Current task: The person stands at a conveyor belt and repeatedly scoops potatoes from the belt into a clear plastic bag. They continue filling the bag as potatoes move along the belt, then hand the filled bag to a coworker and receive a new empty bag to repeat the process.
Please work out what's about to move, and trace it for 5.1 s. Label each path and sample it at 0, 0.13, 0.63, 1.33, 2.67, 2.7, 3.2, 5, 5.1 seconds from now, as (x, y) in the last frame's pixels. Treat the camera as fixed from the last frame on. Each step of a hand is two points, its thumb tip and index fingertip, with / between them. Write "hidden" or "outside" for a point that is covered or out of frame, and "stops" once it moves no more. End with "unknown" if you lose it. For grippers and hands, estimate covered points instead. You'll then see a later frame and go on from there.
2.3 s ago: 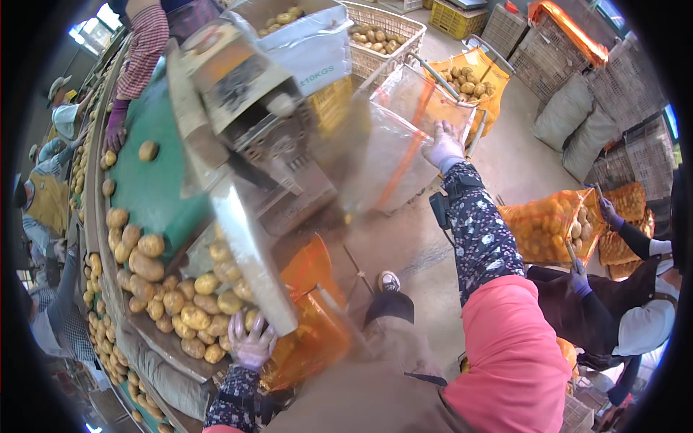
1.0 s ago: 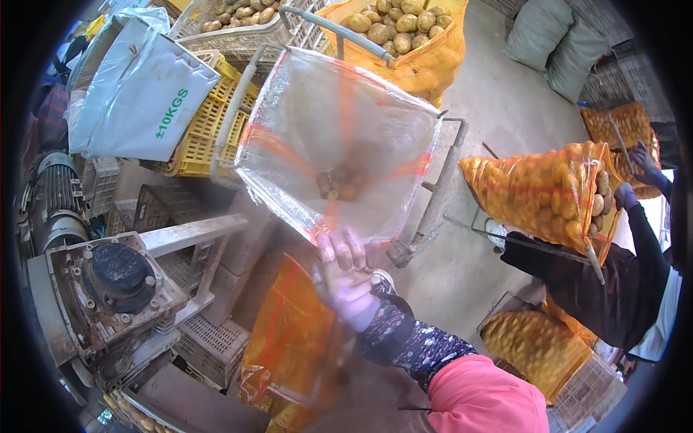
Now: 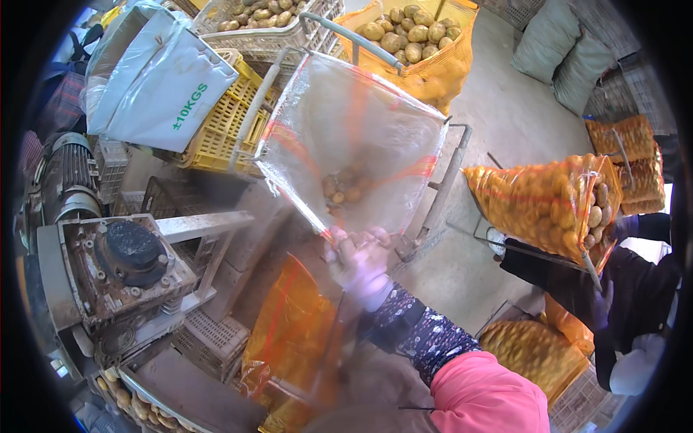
translucent white sack with orange stripes: (352, 154) (351, 151) (317, 256) stops
left hand: (248, 392)/(239, 383) (249, 393)/(242, 385) (253, 407)/(250, 402) outside outside outside outside outside outside
right hand: (332, 246)/(334, 236) (337, 246)/(337, 238) (345, 315)/(342, 286) (327, 408)/(329, 395) outside outside outside outside outside

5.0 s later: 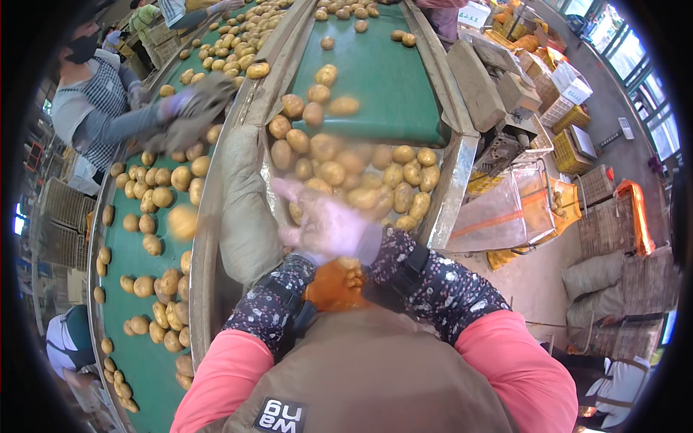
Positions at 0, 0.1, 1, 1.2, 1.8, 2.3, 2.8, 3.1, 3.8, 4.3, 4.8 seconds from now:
round yellow potato: (182, 222) (149, 266) hidden hidden hidden hidden hidden hidden hidden hidden hidden
left hand: (319, 215)/(333, 198) (347, 233)/(347, 213) (357, 255)/(353, 231) (358, 265)/(357, 241) (356, 242)/(351, 218) (353, 246)/(362, 217) (353, 226)/(361, 198) (344, 237)/(357, 217) (347, 242)/(358, 224) (353, 231)/(358, 205) (350, 237)/(362, 213)
right hand: (302, 218)/(294, 186) (324, 204)/(319, 171) (321, 202)/(319, 191) (329, 210)/(326, 203) (336, 178)/(336, 168) (394, 169)/(382, 165) (393, 168)/(373, 165) (388, 173)/(372, 164) (352, 179)/(354, 150) (377, 183)/(383, 161) (380, 174)/(380, 154)

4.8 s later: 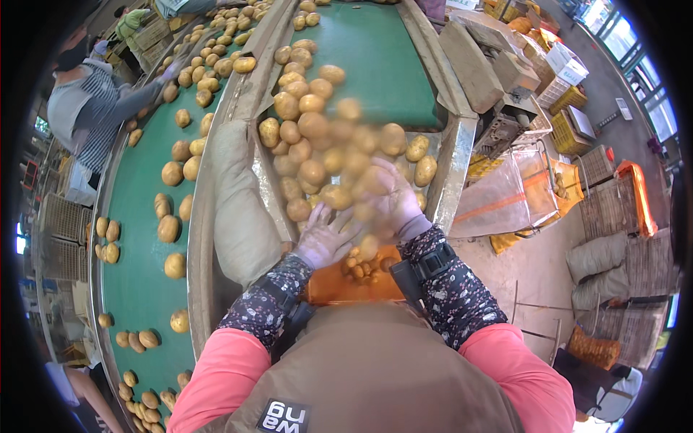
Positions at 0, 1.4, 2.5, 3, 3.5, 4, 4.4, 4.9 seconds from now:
left hand: (349, 246)/(359, 222) (347, 230)/(343, 204) (348, 228)/(335, 194) (350, 243)/(354, 213) (345, 227)/(333, 204) (376, 261)/(370, 243) (348, 233)/(344, 204) (363, 263)/(381, 242)
right hand: (373, 185)/(372, 163) (338, 174)/(336, 146) (356, 203)/(356, 183) (325, 180)/(322, 153) (325, 188)/(321, 174) (324, 190)/(313, 175) (357, 192)/(352, 173) (359, 177)/(365, 167)

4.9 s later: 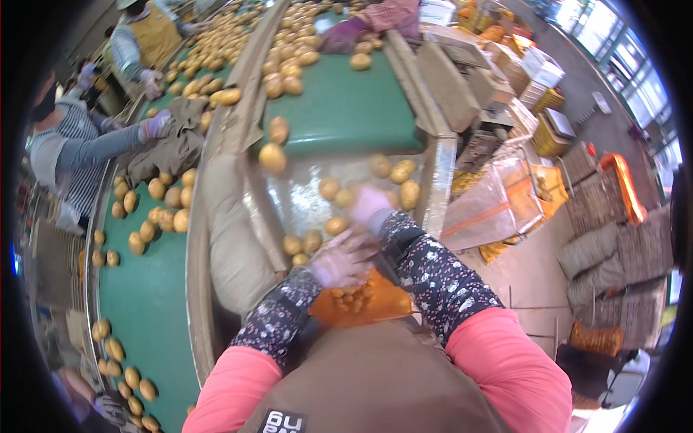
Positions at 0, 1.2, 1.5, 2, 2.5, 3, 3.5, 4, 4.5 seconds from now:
left hand: (358, 285)/(373, 264) (350, 265)/(348, 240) (347, 262)/(341, 235) (347, 277)/(344, 258) (342, 262)/(341, 239) (343, 256)/(336, 231) (344, 273)/(347, 253) (332, 241)/(315, 214) (341, 265)/(341, 249)
right hand: (348, 203)/(353, 193) (364, 244)/(364, 215) (353, 223)/(359, 193) (337, 225)/(341, 196) (347, 208)/(350, 178) (342, 215)/(349, 189) (326, 215)/(338, 183) (356, 231)/(355, 200) (328, 220)/(324, 196)

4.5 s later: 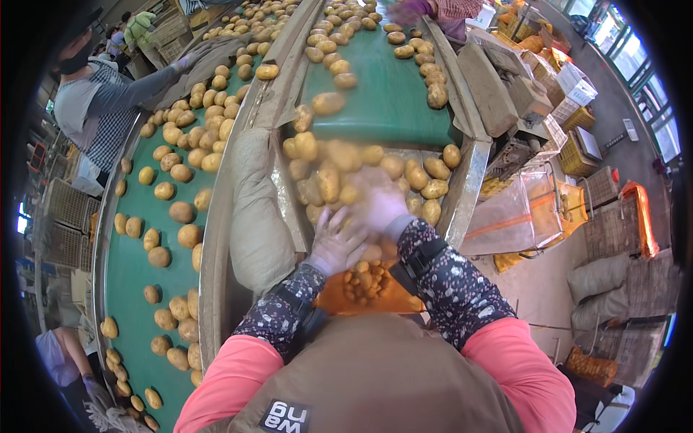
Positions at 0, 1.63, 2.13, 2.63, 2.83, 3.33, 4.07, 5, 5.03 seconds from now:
left hand: (364, 248)/(366, 231) (356, 224)/(346, 197) (368, 247)/(365, 227) (364, 243)/(362, 231) (363, 242)/(361, 228) (354, 238)/(329, 235) (356, 217)/(347, 190) (362, 229)/(354, 204) (362, 236)/(356, 212)
right hand: (356, 201)/(355, 177) (373, 183)/(374, 152) (344, 188)/(342, 167) (336, 201)/(334, 194) (339, 182)/(338, 167) (317, 184)/(312, 170) (336, 173)/(333, 158) (375, 222)/(372, 200) (376, 216)/(376, 191)

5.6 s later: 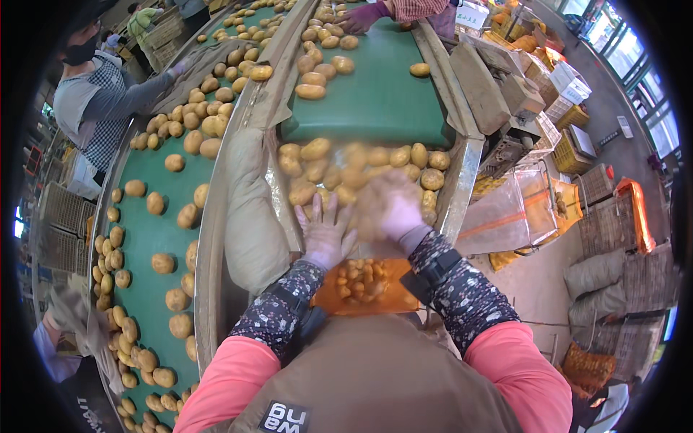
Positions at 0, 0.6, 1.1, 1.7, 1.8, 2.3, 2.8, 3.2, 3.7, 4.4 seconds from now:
oblong yellow potato: hidden (400, 163) (172, 186) hidden hidden hidden hidden hidden hidden hidden
yellow-brown potato: hidden hidden hidden (374, 178) (422, 156) hidden hidden hidden hidden hidden
left hand: (354, 233)/(350, 205) (360, 244)/(361, 219) (362, 247)/(364, 223) (362, 258)/(373, 243) (360, 258)/(371, 242) (356, 254)/(366, 239) (354, 222)/(346, 194) (360, 236)/(355, 216) (359, 241)/(357, 231) (351, 216)/(346, 196)
right hand: (375, 201)/(375, 180) (402, 174)/(409, 157) (363, 162)/(362, 151) (379, 181)/(381, 165) (418, 161)/(427, 136) (514, 149)/(525, 131) (376, 221)/(369, 197) (353, 184)/(349, 158) (329, 186)/(317, 165) (362, 183)/(367, 160)

